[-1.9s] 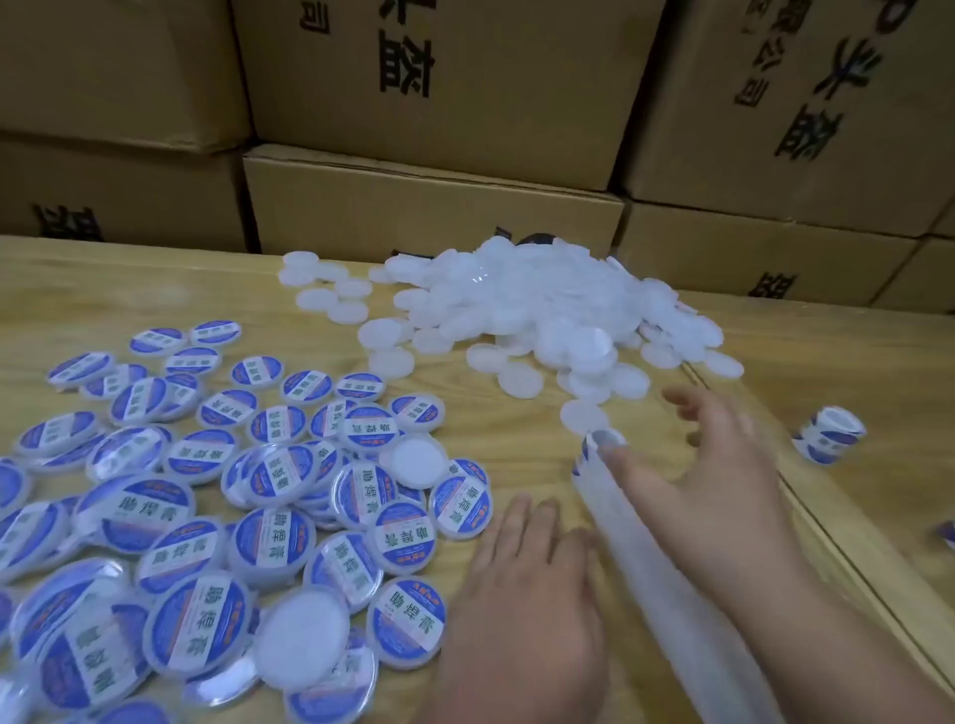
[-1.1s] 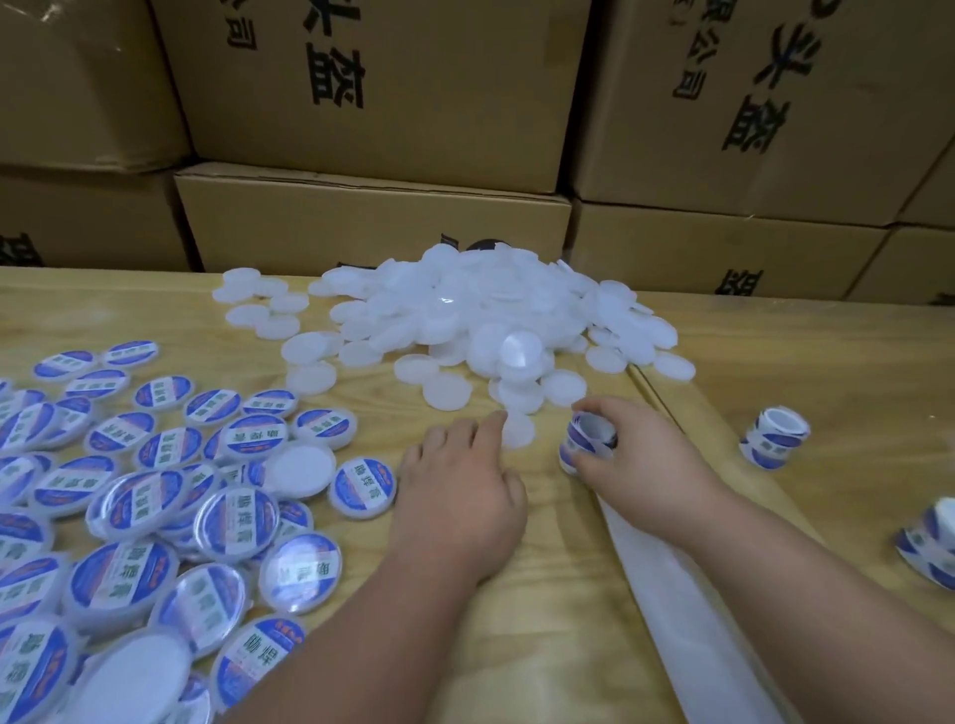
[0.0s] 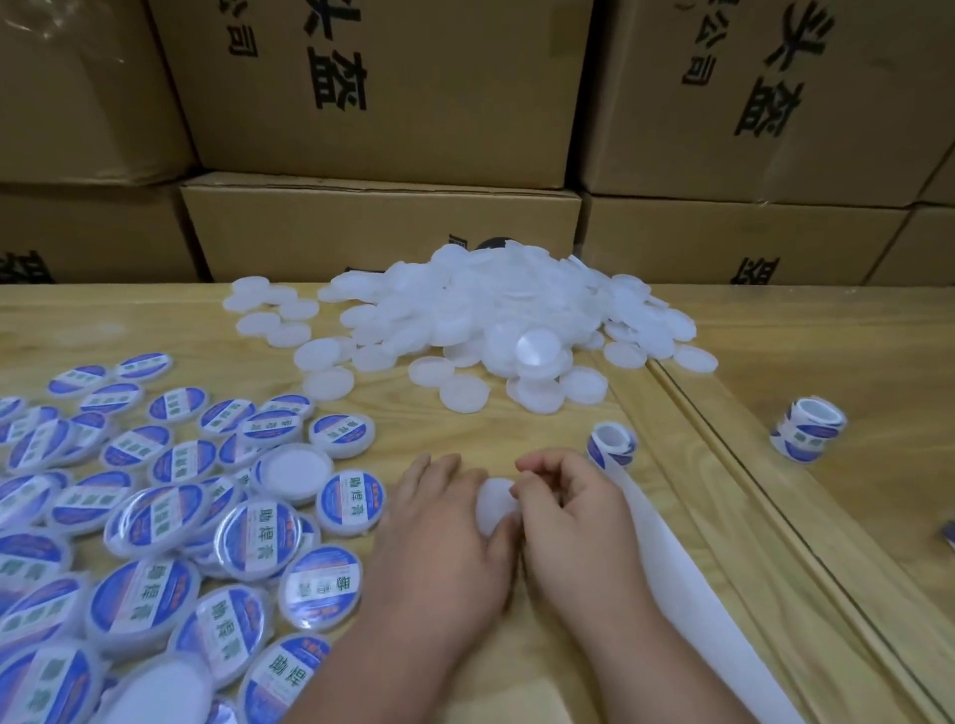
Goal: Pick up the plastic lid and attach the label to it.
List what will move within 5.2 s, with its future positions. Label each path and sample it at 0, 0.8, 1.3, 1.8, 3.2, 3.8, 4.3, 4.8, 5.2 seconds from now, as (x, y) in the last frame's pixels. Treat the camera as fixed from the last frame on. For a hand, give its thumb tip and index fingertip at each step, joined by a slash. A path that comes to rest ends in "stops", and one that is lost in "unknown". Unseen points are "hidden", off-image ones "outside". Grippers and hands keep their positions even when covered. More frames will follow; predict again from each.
label roll with trailing backing strip: (610, 446) (597, 459) (588, 455) (592, 457) (579, 456) stops
translucent plastic lid: (497, 505) (496, 495) (508, 494) (506, 494) (493, 492) (515, 481) (522, 492) (530, 496) (502, 479)
round blue printed label: hidden hidden hidden (550, 495) (548, 509) (565, 483) (524, 496) (532, 499) (503, 481)
left hand: (514, 503)/(491, 457) (524, 491)/(539, 446) (560, 488)/(562, 470) (533, 476)/(542, 464) (504, 480)/(539, 465) (482, 428)/(521, 418) (503, 467)/(537, 431) (521, 470)/(550, 435) (539, 448)/(510, 417)
right hand: (523, 480)/(514, 472) (573, 496)/(592, 516) (568, 499)/(554, 492) (578, 518)/(539, 489) (570, 480)/(559, 469) (585, 475)/(582, 485) (547, 482)/(546, 493) (542, 473)/(545, 491) (573, 447)/(620, 501)

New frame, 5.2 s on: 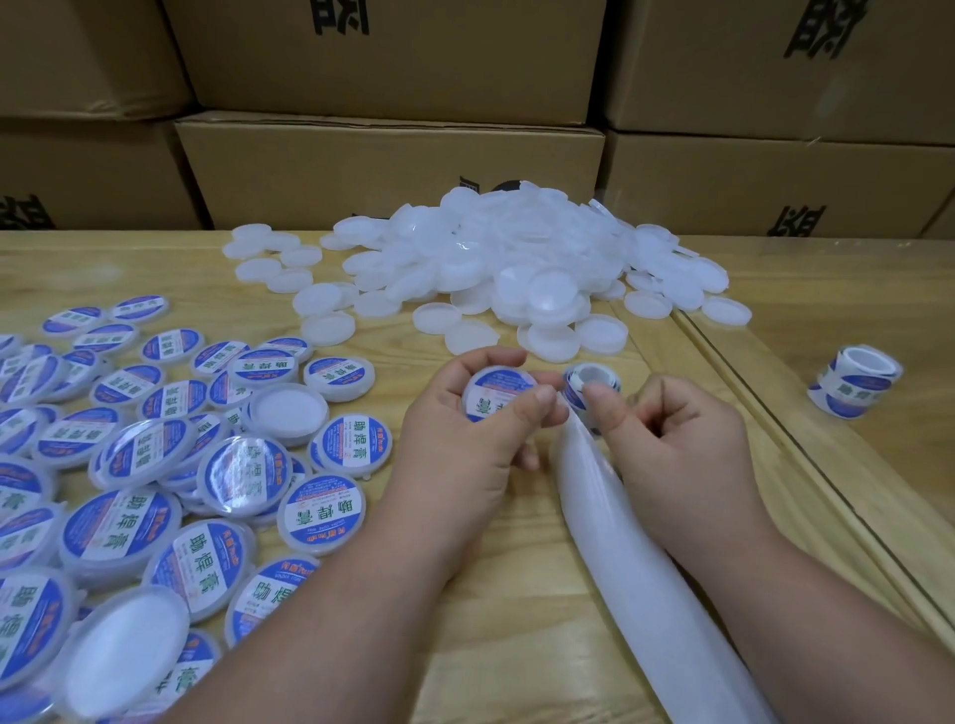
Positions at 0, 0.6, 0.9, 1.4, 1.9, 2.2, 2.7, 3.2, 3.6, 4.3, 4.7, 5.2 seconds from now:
translucent plastic lid: (498, 396) (384, 376) (375, 399) stops
translucent plastic lid: (472, 339) (472, 339) (472, 339) (472, 339) (490, 361) (459, 401) (497, 401) (520, 412) (516, 409) (482, 389) stops
round blue printed label: (498, 396) (384, 375) (375, 397) stops
left hand: (549, 384)/(518, 352) (422, 382)/(338, 320) (439, 384)/(352, 310) (495, 351)/(452, 309) (513, 348)/(465, 334) (501, 360)/(498, 363) (553, 409)/(538, 385) (584, 430)/(566, 399) (574, 415)/(564, 392) (520, 384)/(527, 361) (505, 389)/(535, 362) (514, 394)/(551, 379)
right hand: (587, 385)/(638, 444) (609, 372)/(622, 430) (614, 373)/(636, 430) (612, 376)/(617, 426) (568, 405)/(584, 448) (549, 427)/(557, 419) (603, 451)/(552, 394) (591, 429)/(564, 434) (579, 450)/(557, 445) (581, 452)/(565, 432) (590, 413)/(601, 380) (575, 420)/(575, 414)

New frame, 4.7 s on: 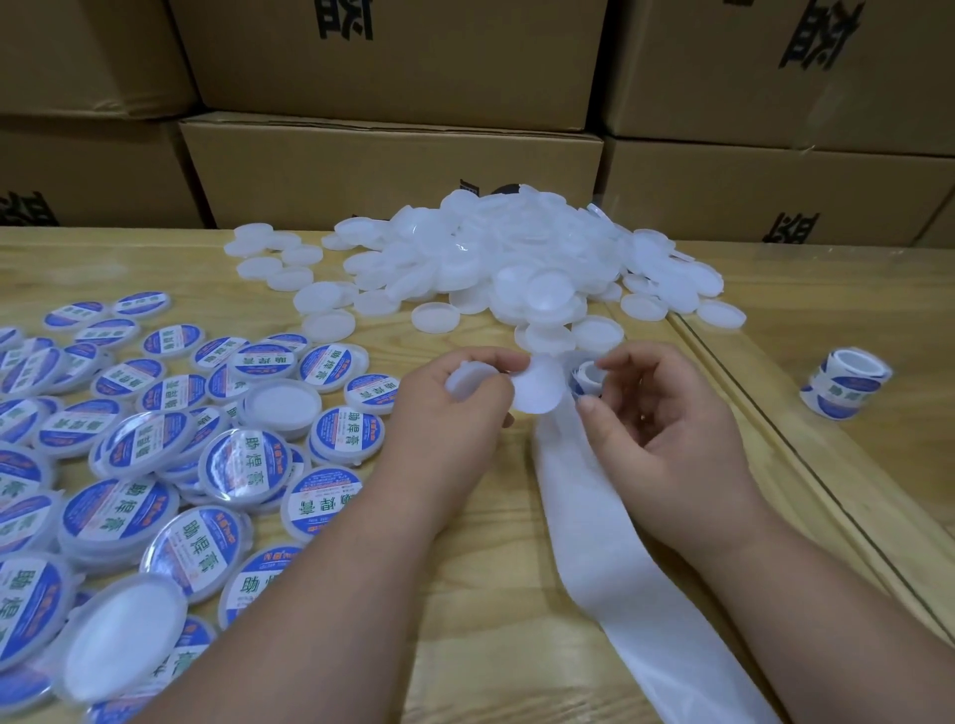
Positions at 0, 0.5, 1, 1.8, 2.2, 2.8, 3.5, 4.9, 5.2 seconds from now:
translucent plastic lid: (472, 381) (478, 383) (493, 378) (522, 395) (524, 396) (480, 372) (449, 353) (355, 371) (355, 371)
translucent plastic lid: (436, 316) (436, 316) (436, 316) (436, 316) (436, 316) (436, 316) (436, 316) (444, 316) (481, 356)
round blue printed label: (536, 385) (538, 403) (588, 362) (524, 398) (526, 399) (481, 372) (452, 353) hidden hidden
left hand: (501, 385)/(531, 358) (510, 389)/(546, 375) (472, 348)/(497, 345) (515, 385)/(555, 352) (532, 389)/(560, 355) (489, 401)/(501, 325) (433, 328)/(433, 299) (472, 348)/(458, 337) (489, 351)/(477, 370)
right hand: (584, 409)/(595, 375) (570, 415)/(569, 410) (599, 385)/(614, 378) (553, 404)/(585, 375) (553, 402)/(582, 375) (578, 388)/(583, 367) (626, 379)/(615, 367) (626, 382)/(618, 378) (613, 385)/(609, 451)

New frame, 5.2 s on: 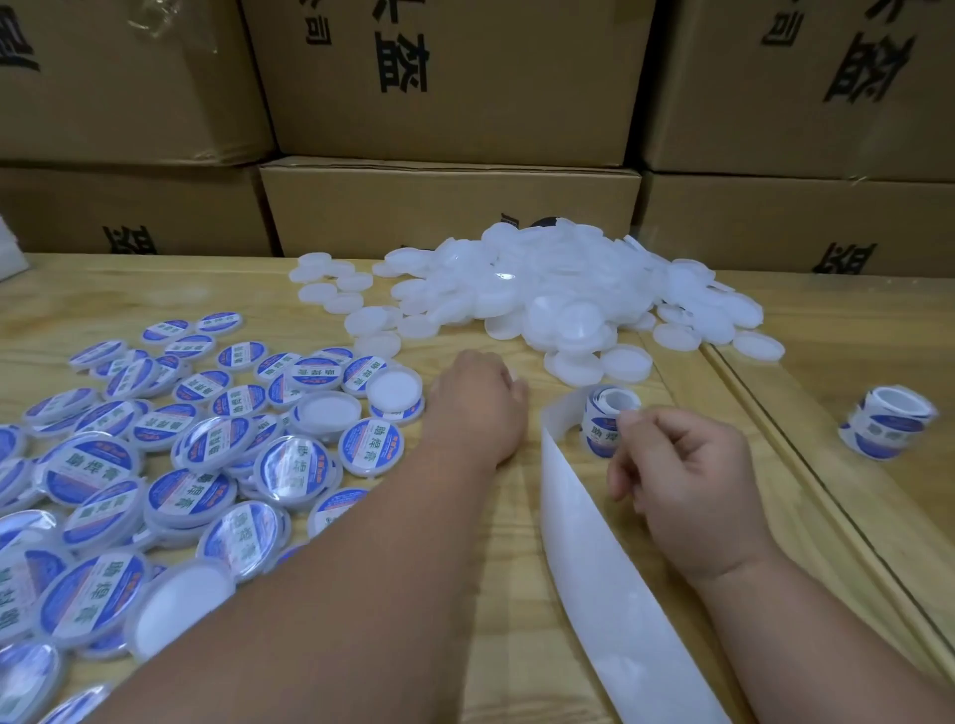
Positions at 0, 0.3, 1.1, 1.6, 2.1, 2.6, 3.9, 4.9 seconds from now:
label roll with trailing backing strip: (609, 419) (608, 410) (610, 392) (593, 395) (595, 403) (586, 393) stops
translucent plastic lid: (509, 379) (517, 392) (547, 442) (517, 413) (525, 419) (467, 393) (500, 423) (522, 419)
round blue printed label: hidden hidden hidden hidden (574, 419) (525, 404) (569, 384) (526, 417)
left hand: (518, 375)/(505, 392) (539, 386)/(541, 388) (530, 367)/(582, 422) (538, 417)/(564, 379) (580, 423)/(576, 395) (492, 397)/(513, 374) (490, 383)/(506, 376) (517, 402)/(548, 382)
right hand: (625, 411)/(621, 474) (596, 414)/(573, 452) (577, 393)/(570, 431) (611, 450)/(576, 416) (580, 440)/(563, 431) (619, 448)/(590, 410) (586, 408)/(590, 410) (545, 426)/(573, 390)

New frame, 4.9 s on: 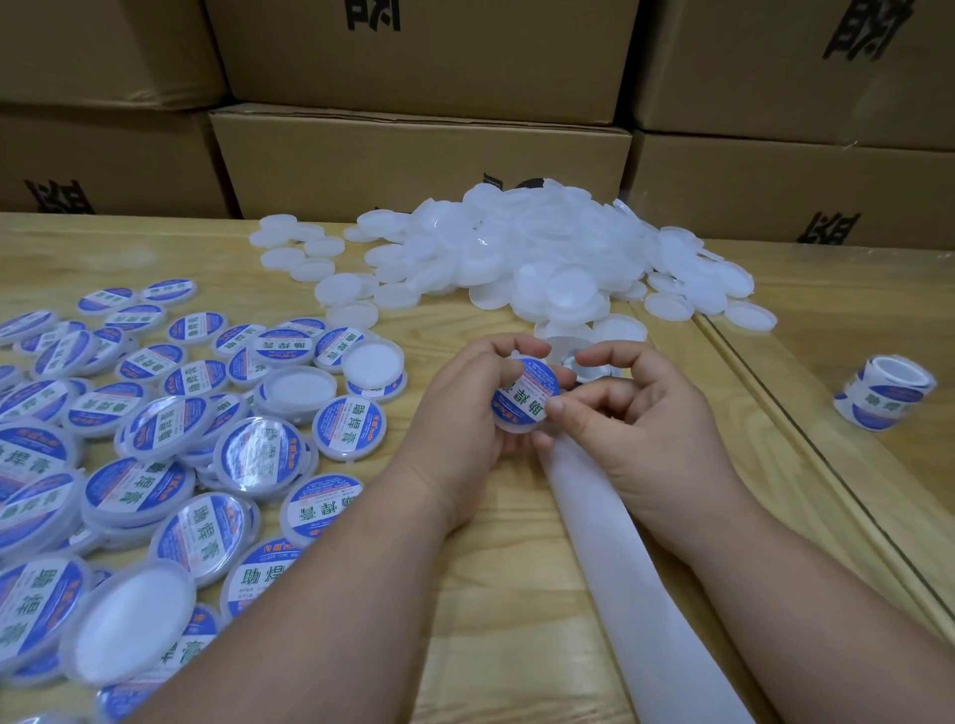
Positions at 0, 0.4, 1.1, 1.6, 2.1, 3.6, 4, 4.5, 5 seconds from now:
label roll with trailing backing strip: (591, 373) (591, 373) (591, 373) (579, 374) (581, 375) (589, 385) (606, 403) (612, 396) (607, 405)
translucent plastic lid: (521, 396) (522, 393) (483, 365) (422, 344) (300, 345) hidden hidden hidden hidden
round blue printed label: (524, 393) (524, 393) (483, 363) (422, 343) (300, 343) hidden hidden hidden hidden
translucent plastic lid: hidden hidden hidden hidden hidden (585, 336) (554, 373) (541, 479) (546, 480)
left hand: (515, 376)/(547, 354) (515, 377)/(547, 359) (524, 346)/(497, 326) (431, 330)/(414, 311) (338, 317)/(339, 326) (605, 355)/(584, 312) (568, 389)/(558, 339) (558, 508)/(573, 440) (557, 486)/(568, 448)
right hand: (544, 402)/(573, 362) (543, 403)/(567, 371) (600, 372)/(597, 378) (601, 374)/(597, 379) (602, 373)/(599, 380) (587, 367)/(608, 364) (634, 359)/(626, 356) (580, 385)/(589, 462) unknown

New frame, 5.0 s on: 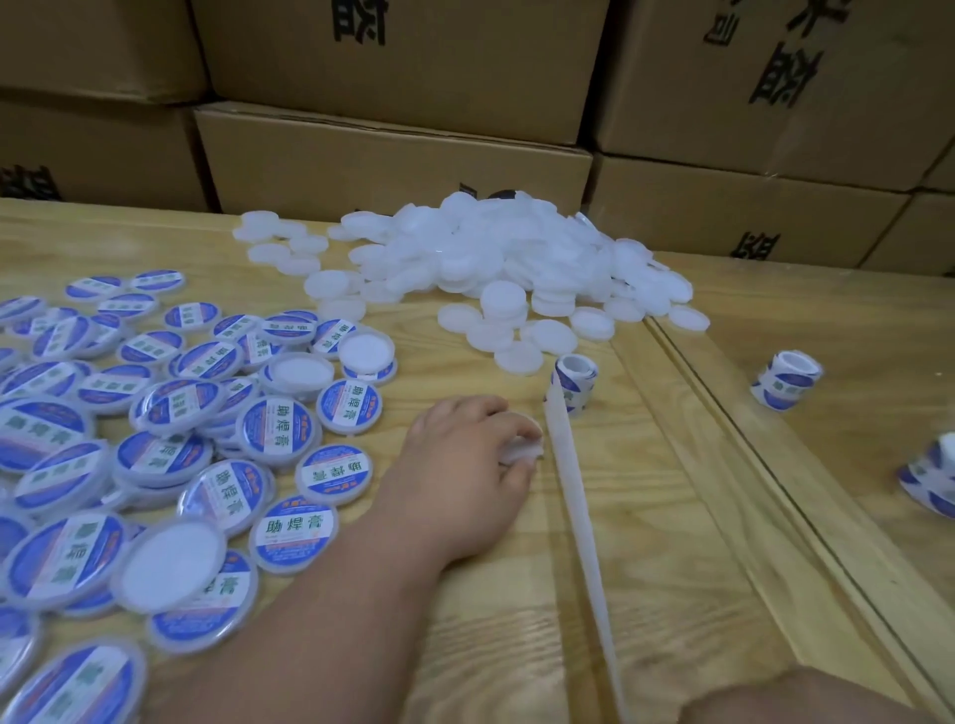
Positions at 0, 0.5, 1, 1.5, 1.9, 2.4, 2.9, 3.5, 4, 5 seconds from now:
label roll with trailing backing strip: (572, 383) (568, 389) (564, 409) (564, 395) (575, 397) (567, 400) (563, 386) stops
translucent plastic lid: hidden hidden (486, 381) (501, 403) (506, 413) (453, 391) (465, 404) (496, 413) (507, 411) (508, 413)
round blue printed label: hidden hidden hidden (545, 427) (528, 413) (506, 396) (518, 404) (516, 415) stops
left hand: (531, 453)/(539, 423) (516, 460)/(543, 418) (492, 378)/(517, 365) (540, 405)/(535, 395) (560, 424)/(543, 402) (483, 383)/(492, 360) (494, 391)/(510, 373) (491, 383)/(528, 379) (498, 416)/(536, 383) (508, 425)/(537, 380)

